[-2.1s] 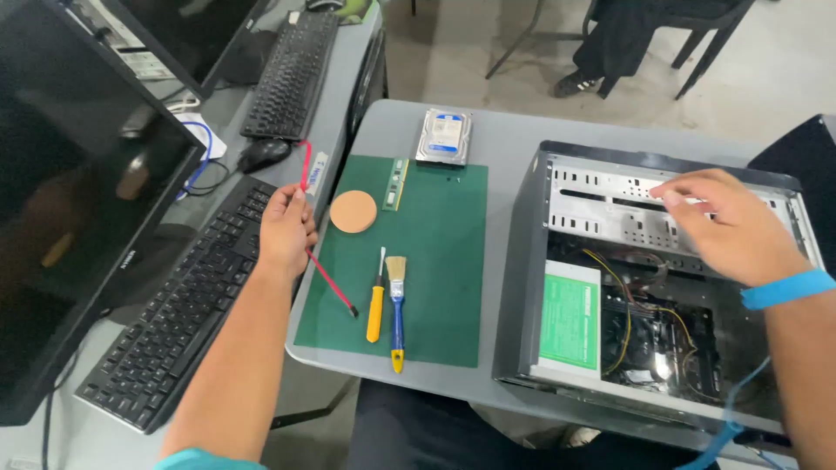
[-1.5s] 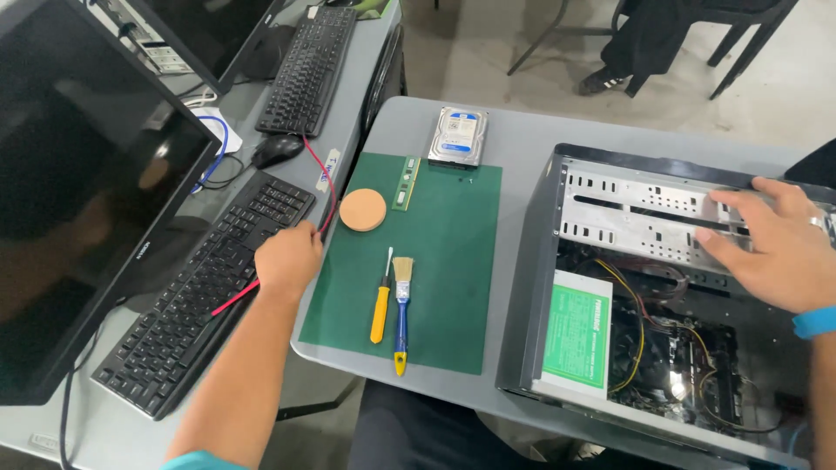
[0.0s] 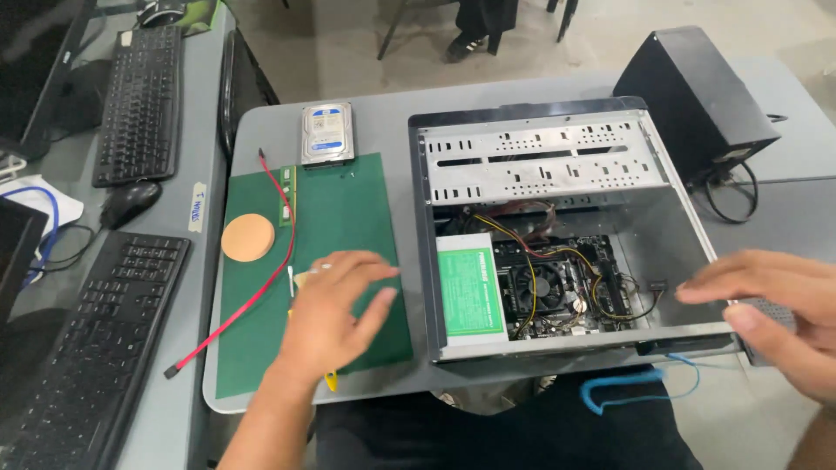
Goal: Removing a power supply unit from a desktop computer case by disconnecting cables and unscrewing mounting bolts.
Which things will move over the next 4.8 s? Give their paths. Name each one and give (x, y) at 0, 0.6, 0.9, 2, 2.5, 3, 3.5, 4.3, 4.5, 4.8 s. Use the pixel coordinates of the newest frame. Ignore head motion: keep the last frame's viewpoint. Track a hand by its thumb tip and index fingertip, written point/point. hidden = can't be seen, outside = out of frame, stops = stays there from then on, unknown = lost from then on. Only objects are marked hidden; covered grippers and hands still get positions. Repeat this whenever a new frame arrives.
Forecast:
open desktop computer case: (555, 235) (542, 233) (537, 235) (519, 226) (515, 225) (513, 219) stops
left hand: (390, 292)/(393, 276) (500, 340)/(491, 300) (504, 319)/(499, 286) (593, 232)/(604, 243) (601, 247)/(600, 257) (618, 222)/(616, 241) (623, 219)/(621, 235) (627, 219)/(625, 240) stops
right hand: (729, 304)/(684, 294) (684, 320)/(674, 301) (688, 313)/(672, 298) (685, 301)/(669, 288) (684, 304)/(668, 289) (686, 301)/(670, 289) (684, 295)/(672, 288) stops

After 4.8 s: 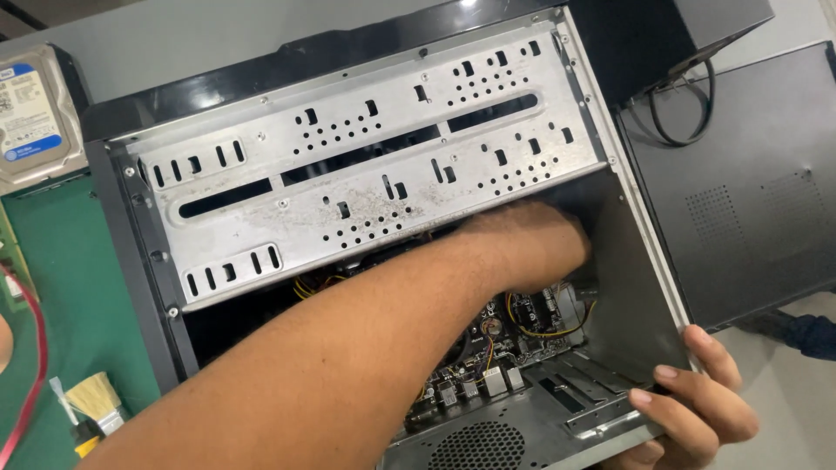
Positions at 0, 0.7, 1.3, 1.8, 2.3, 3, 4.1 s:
open desktop computer case: (388, 251) (408, 258) (411, 260) (417, 255) (409, 252) (424, 278) (424, 278)
left hand: (558, 252)/(557, 279) (483, 325)/(479, 351) (460, 365)/(451, 373) (513, 398)/(510, 354) (497, 425)/(504, 363) (486, 416)/(521, 352) (526, 424)/(479, 374)
right hand: (660, 439)/(639, 390) (669, 434)/(638, 391) (678, 460)/(653, 402) (672, 449)/(651, 398) (669, 445)/(643, 404) (591, 205)/(580, 176) (537, 256)/(513, 144)

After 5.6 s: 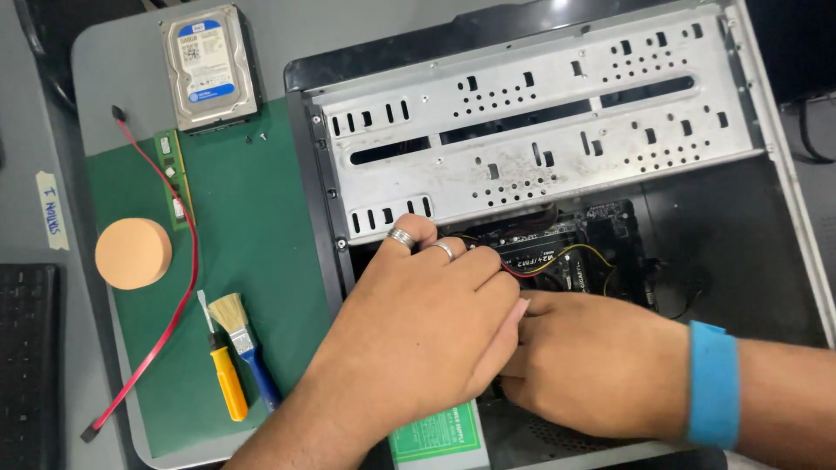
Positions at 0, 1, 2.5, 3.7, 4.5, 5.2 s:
bundle of yellow, red and black power cables: (509, 265) (506, 257) (516, 243) (530, 235) (534, 233) (531, 228)
left hand: (522, 305)/(483, 307) (521, 303)/(483, 305) (497, 301)/(479, 299) (527, 284)/(501, 262) (502, 284)/(493, 267) (491, 284)/(490, 266)
right hand: (529, 386)/(536, 385) (486, 370)/(497, 375) (542, 255)/(561, 235) (544, 242)/(559, 223) (543, 241)/(557, 223) (541, 245)/(552, 227)

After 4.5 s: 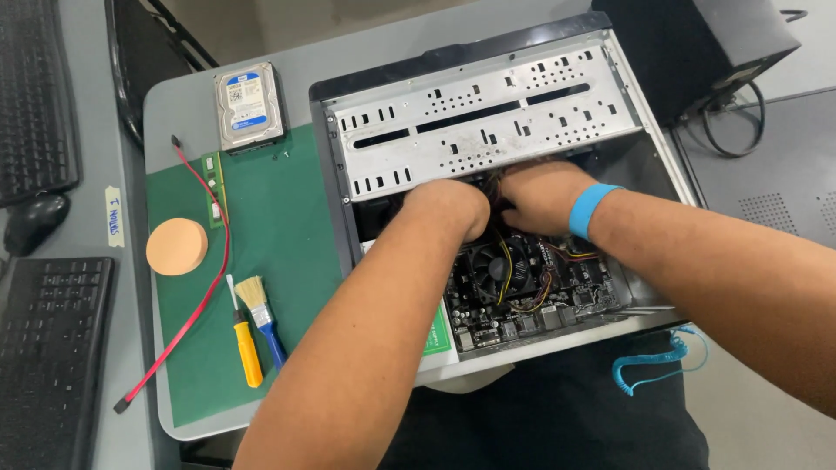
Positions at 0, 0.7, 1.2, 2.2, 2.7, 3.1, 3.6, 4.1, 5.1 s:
open desktop computer case: (496, 198) (496, 198) (496, 198) (496, 198) (496, 198) (496, 198) (496, 198) (498, 211) (511, 321)
bundle of yellow, red and black power cables: (496, 209) (494, 205) (495, 203) (495, 204) (497, 206) (499, 204) (519, 243) (495, 225) (495, 225)
left hand: (465, 230)/(463, 229) (459, 236)/(461, 231) (463, 232)/(459, 230) (451, 235)/(455, 228) (451, 240)/(457, 236) (465, 235)/(464, 232) (485, 249)/(477, 259) (417, 396)/(430, 340) outside/(453, 457)
right hand: (505, 216)/(516, 205) (503, 219)/(513, 208) (503, 218)/(513, 207) (503, 221)/(507, 210) (488, 219)/(506, 209) (497, 213)/(502, 198) (714, 241)/(687, 240) (686, 291)/(691, 263) outside/(595, 447)

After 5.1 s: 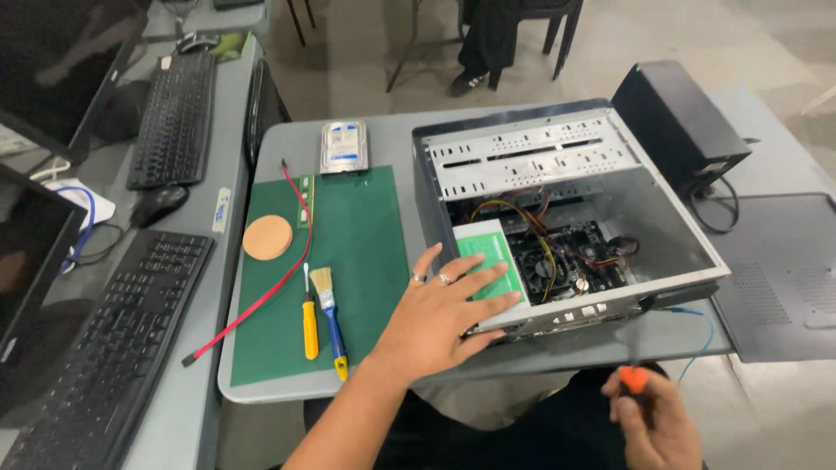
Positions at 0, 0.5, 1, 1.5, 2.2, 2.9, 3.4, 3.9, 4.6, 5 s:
open desktop computer case: (555, 219) (550, 184) (552, 174) stops
orange and black screwdriver: (634, 379) (576, 377) (569, 382) (567, 372) (568, 373) (575, 368) stops
left hand: (499, 333)/(515, 302) (505, 272)/(518, 244) (529, 272)/(540, 235) (525, 267)/(538, 235) (527, 270)/(539, 237) (529, 273)/(537, 241) (507, 288)/(552, 243) (593, 387)/(589, 398) (590, 396)/(612, 368) (604, 391)/(604, 381)
right hand: (625, 401)/(623, 374) (582, 413)/(579, 385) (581, 418)/(572, 388) (579, 408)/(569, 375) (574, 412)/(572, 375) (577, 418)/(574, 356) (587, 414)/(619, 370) (583, 416)/(608, 384) (584, 427)/(613, 445) (621, 430)/(587, 466)

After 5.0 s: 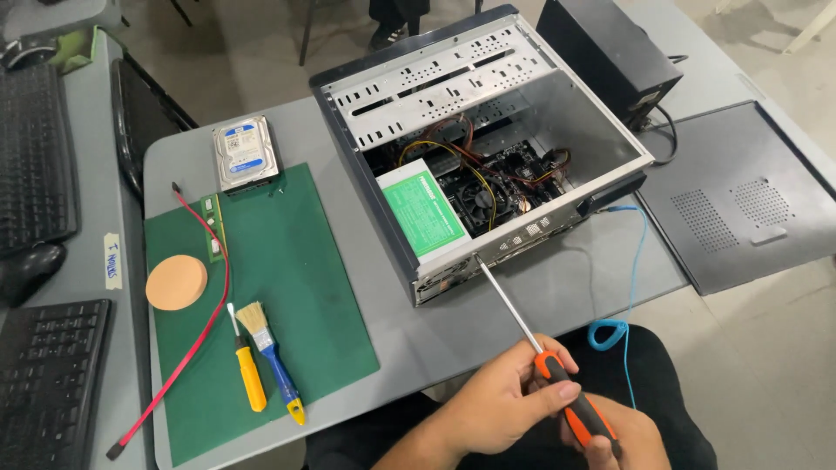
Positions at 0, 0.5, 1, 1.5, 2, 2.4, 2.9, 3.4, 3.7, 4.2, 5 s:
orange and black screwdriver: (546, 359) (537, 364) (549, 354) (546, 351) (548, 353) (543, 350) (544, 353) (544, 360) (545, 370) (561, 373) (531, 369)
left hand: (573, 387)/(571, 371) (581, 383)/(576, 389) (582, 376)/(575, 368) (576, 379)/(568, 361) (563, 387)/(573, 355) (564, 364)/(564, 356) (571, 363)/(569, 364) (483, 299)/(506, 283) (459, 278)/(482, 264) (439, 320)/(440, 315) (277, 279)/(268, 262)
right hand: (598, 418)/(571, 449) (556, 440)/(584, 408) (564, 413)/(612, 398) (567, 405)/(566, 401) (614, 385)/(577, 424) (599, 399)/(558, 388) (557, 424)/(575, 397) (571, 402)/(546, 393) (573, 415)/(553, 404) (583, 417)/(568, 407) (557, 404)/(546, 402)

